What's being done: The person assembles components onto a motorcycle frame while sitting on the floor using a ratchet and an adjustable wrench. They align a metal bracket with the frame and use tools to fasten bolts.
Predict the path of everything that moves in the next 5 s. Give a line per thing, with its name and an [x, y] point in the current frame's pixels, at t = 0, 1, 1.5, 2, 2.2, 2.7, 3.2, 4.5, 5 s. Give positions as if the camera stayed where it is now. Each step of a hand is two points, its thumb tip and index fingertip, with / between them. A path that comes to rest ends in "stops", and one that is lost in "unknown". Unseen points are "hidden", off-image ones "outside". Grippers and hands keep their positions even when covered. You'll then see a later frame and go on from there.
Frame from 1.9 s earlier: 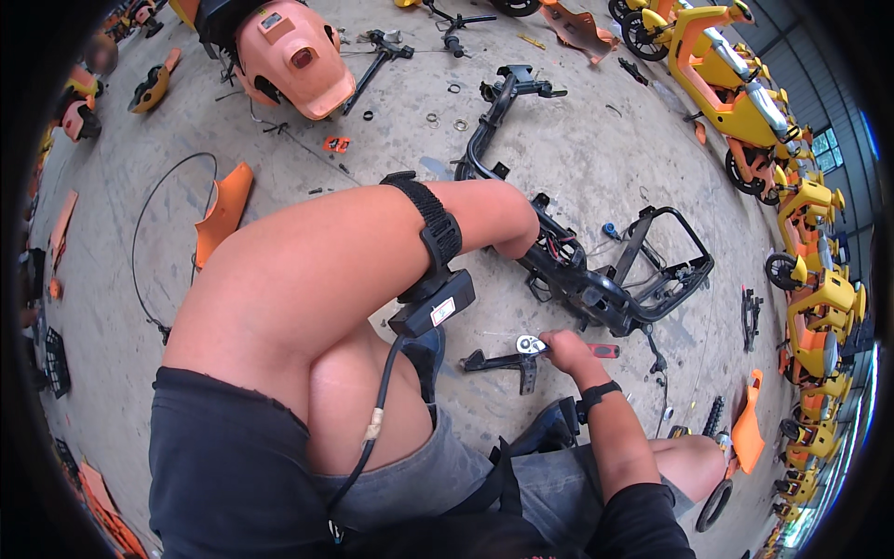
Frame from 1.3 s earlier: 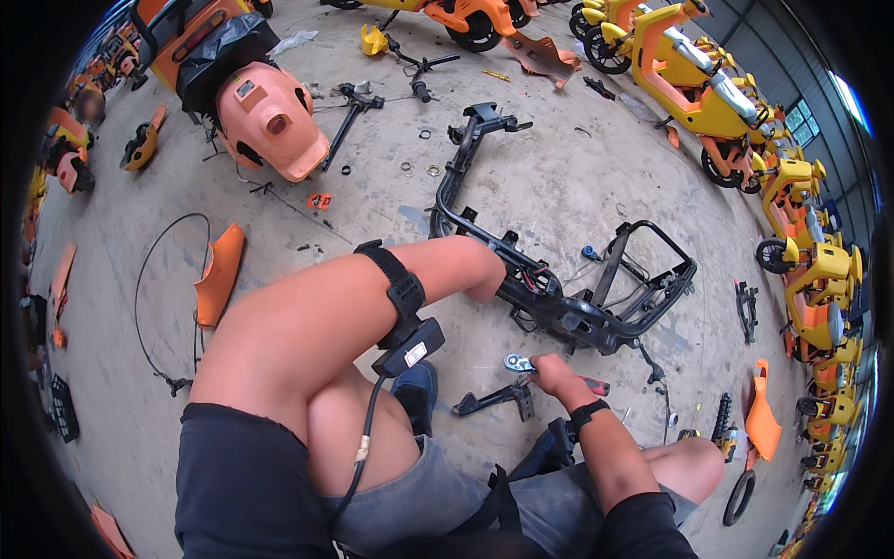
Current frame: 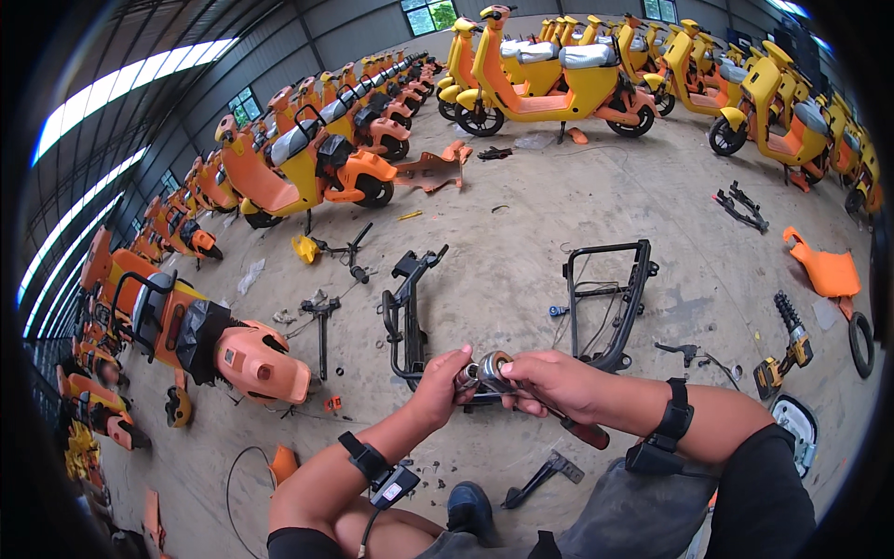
ratchet wrench with red handle: [545, 401] [550, 404] [560, 389] [566, 396] [568, 392] [568, 396] [572, 400] [551, 394] [550, 400]
long chrome socket: [467, 376] [479, 387] [488, 372] [498, 360] [496, 372] [498, 364] [500, 368] [501, 401] [505, 410]
left hand: [466, 345]/[466, 370] [485, 358]/[491, 379] [483, 346]/[495, 370] [508, 362]/[502, 360] [502, 363]/[506, 377] [507, 366]/[502, 379] [508, 369]/[502, 386] [526, 413]/[534, 413] [526, 419]/[527, 416]
right hand: [505, 366]/[502, 385] [507, 375]/[506, 390] [519, 340]/[517, 368] [529, 329]/[521, 356] [527, 331]/[521, 363] [525, 333]/[520, 369] [523, 337]/[522, 374] [517, 347]/[519, 393] [514, 354]/[513, 396]

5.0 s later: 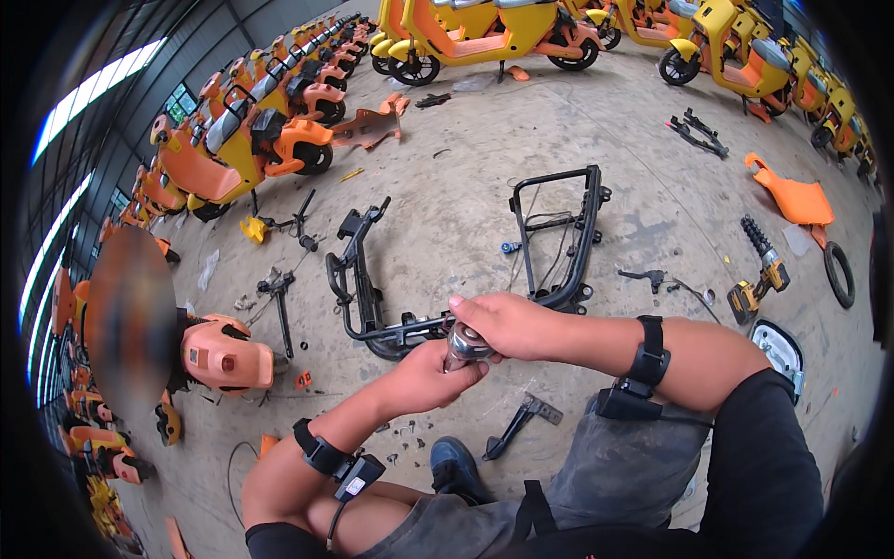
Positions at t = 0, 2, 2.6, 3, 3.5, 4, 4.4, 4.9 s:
ratchet wrench with red handle: [503, 342] [554, 372] [562, 378] [556, 391] [561, 388] [558, 396] [560, 395] [571, 386]
black metal kickstand bracket: [521, 421] [552, 395] [554, 401] [542, 408] [530, 407] [525, 413] [522, 411] [527, 416]
long chrome socket: [455, 359] hidden hidden hidden [536, 390] hidden hidden hidden
left hand: [480, 367]/[481, 363] [543, 423]/[543, 420] [546, 427]/[545, 425] [528, 424]/[528, 423] [515, 414]/[511, 407] [515, 419]/[504, 393] [517, 414]/[501, 393] [517, 408]/[506, 392]
right hand: [453, 298]/[463, 343] [520, 368]/[536, 359] [525, 373]/[544, 372] [520, 384]/[540, 380] [531, 374]/[549, 375] [528, 401]/[547, 382] [529, 395]/[550, 381] [537, 398]/[555, 383]

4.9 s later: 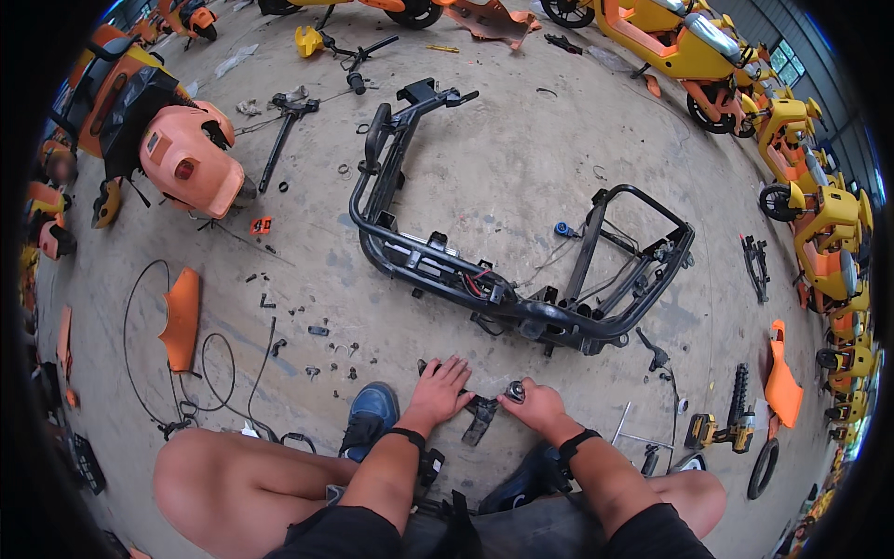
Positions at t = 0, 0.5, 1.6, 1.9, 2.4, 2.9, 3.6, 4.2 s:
ratchet wrench with red handle: [538, 409] [533, 399] [532, 406] [535, 405] [523, 404] [523, 409] [511, 416] [516, 403]
long chrome socket: hidden [485, 425] [493, 391] [498, 392] hidden hidden hidden hidden
left hand: [471, 394]/[469, 370] [474, 392]/[486, 376] [452, 408]/[446, 392] [465, 411]/[461, 407] [472, 413]/[463, 407] [463, 413]/[460, 410] stops
right hand: [501, 401]/[523, 394] [503, 436]/[509, 417] [497, 383]/[524, 385] [502, 381]/[528, 377] [490, 382]/[515, 377] [487, 375]/[517, 373] [484, 369]/[508, 379] [474, 381]/[501, 374]

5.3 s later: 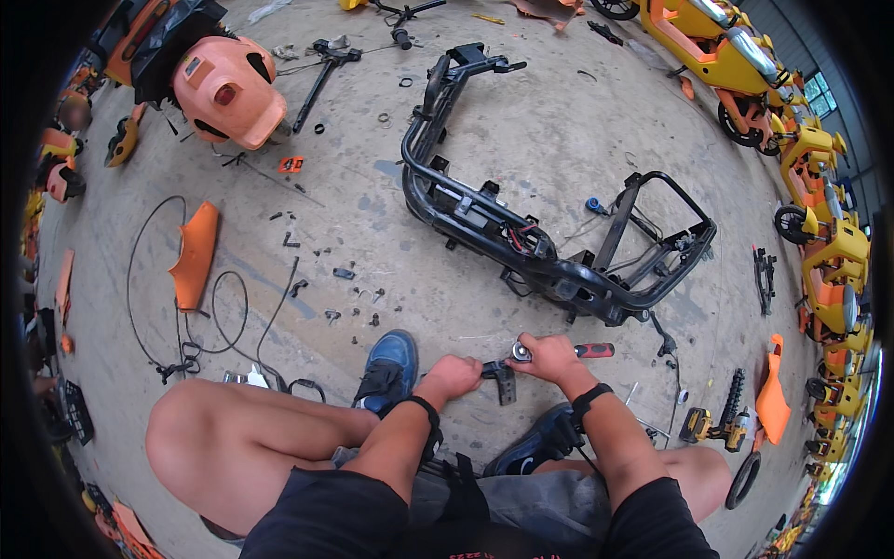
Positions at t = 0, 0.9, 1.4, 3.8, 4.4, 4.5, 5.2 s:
ratchet wrench with red handle: [562, 351] [562, 370] [538, 372] [577, 350] [700, 350] [699, 346] [645, 314]
black metal kickstand bracket: [490, 370] [494, 371] [493, 372] [496, 369] [524, 400] stops
long chrome socket: hidden hidden hidden hidden [681, 243] [679, 242] [563, 280]
left hand: [480, 382]/[470, 371] [480, 380]/[473, 369] [484, 383]/[475, 371] [489, 368]/[479, 356] [557, 220]/[602, 242] [552, 208]/[603, 228] [526, 251]/[544, 257]
right hand: [508, 365]/[528, 349] [505, 353]/[530, 343] [506, 346]/[531, 346] [498, 365]/[521, 338] [728, 262]/[695, 263] [724, 258]/[691, 257] [644, 279]/[610, 258]

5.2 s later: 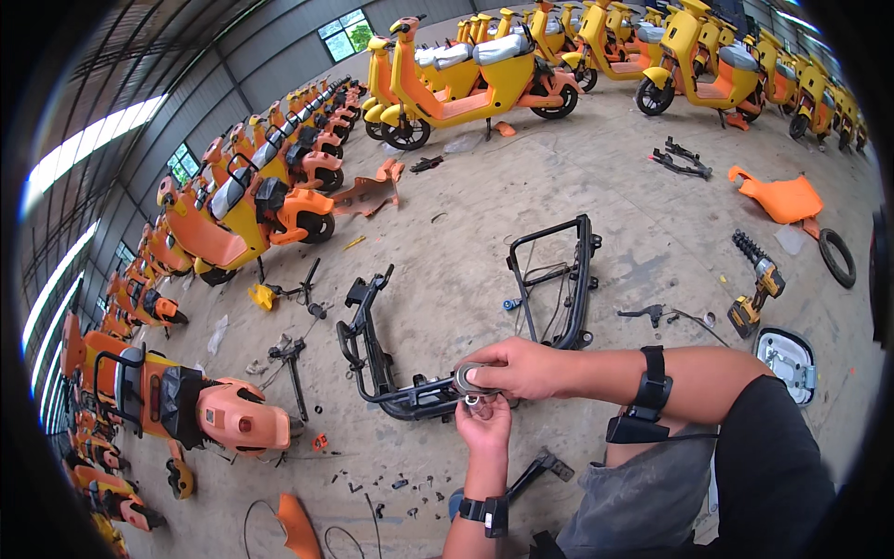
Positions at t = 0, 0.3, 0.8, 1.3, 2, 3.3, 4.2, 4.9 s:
ratchet wrench with red handle: [506, 379] [504, 380] [432, 354] [689, 319] [708, 469] [712, 488] [701, 475] [714, 448]
long chrome socket: [472, 398] [460, 410] [437, 411] [401, 411] hidden hidden hidden hidden
left hand: [460, 394]/[471, 388] [458, 398]/[468, 401] [384, 336]/[404, 343] [373, 406]/[386, 393] [301, 417]/[314, 420] [292, 411]/[305, 421] [291, 411]/[305, 422] [304, 410]/[317, 423]
right hand: [470, 374]/[460, 375] [464, 394]/[477, 377] [405, 355]/[413, 328] [671, 315]/[683, 297] [729, 434]/[732, 436] [701, 476]/[716, 474] [715, 439]/[726, 448] [719, 410]/[731, 414]

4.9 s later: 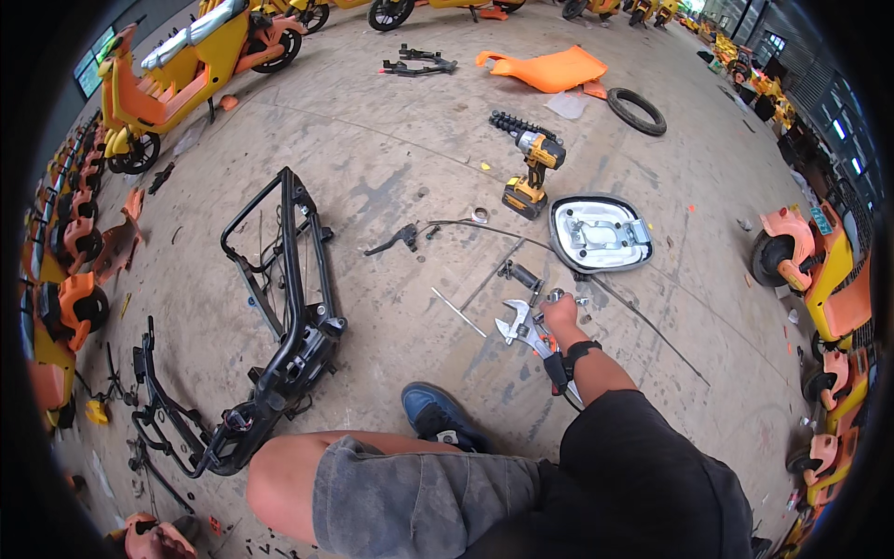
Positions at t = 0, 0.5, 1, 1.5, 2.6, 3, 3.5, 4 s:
ratchet wrench with red handle: [556, 342] [545, 336] [564, 340] [546, 323] [553, 364] [542, 350] [544, 357] [550, 347]
long chrome socket: hidden hidden [545, 313] [507, 287] [539, 315] [530, 303] [518, 289] [518, 289]
chrome socket: [562, 322] [562, 322] [562, 322] [562, 322] [562, 322] [552, 318] [541, 314] [524, 300]
left hand: [149, 531]/[162, 538] [154, 525]/[163, 529] [156, 525]/[162, 531] [152, 540]/[156, 542] [152, 538]/[159, 539] [147, 531]/[155, 533] [150, 538]/[159, 539] [164, 546]/[165, 543]
right hand: [540, 304]/[559, 301] [533, 298]/[544, 299] [547, 289]/[549, 293] [508, 307]/[518, 296] [555, 314]/[551, 321] [557, 308]/[556, 314] [543, 310]/[546, 321] [540, 305]/[548, 306]

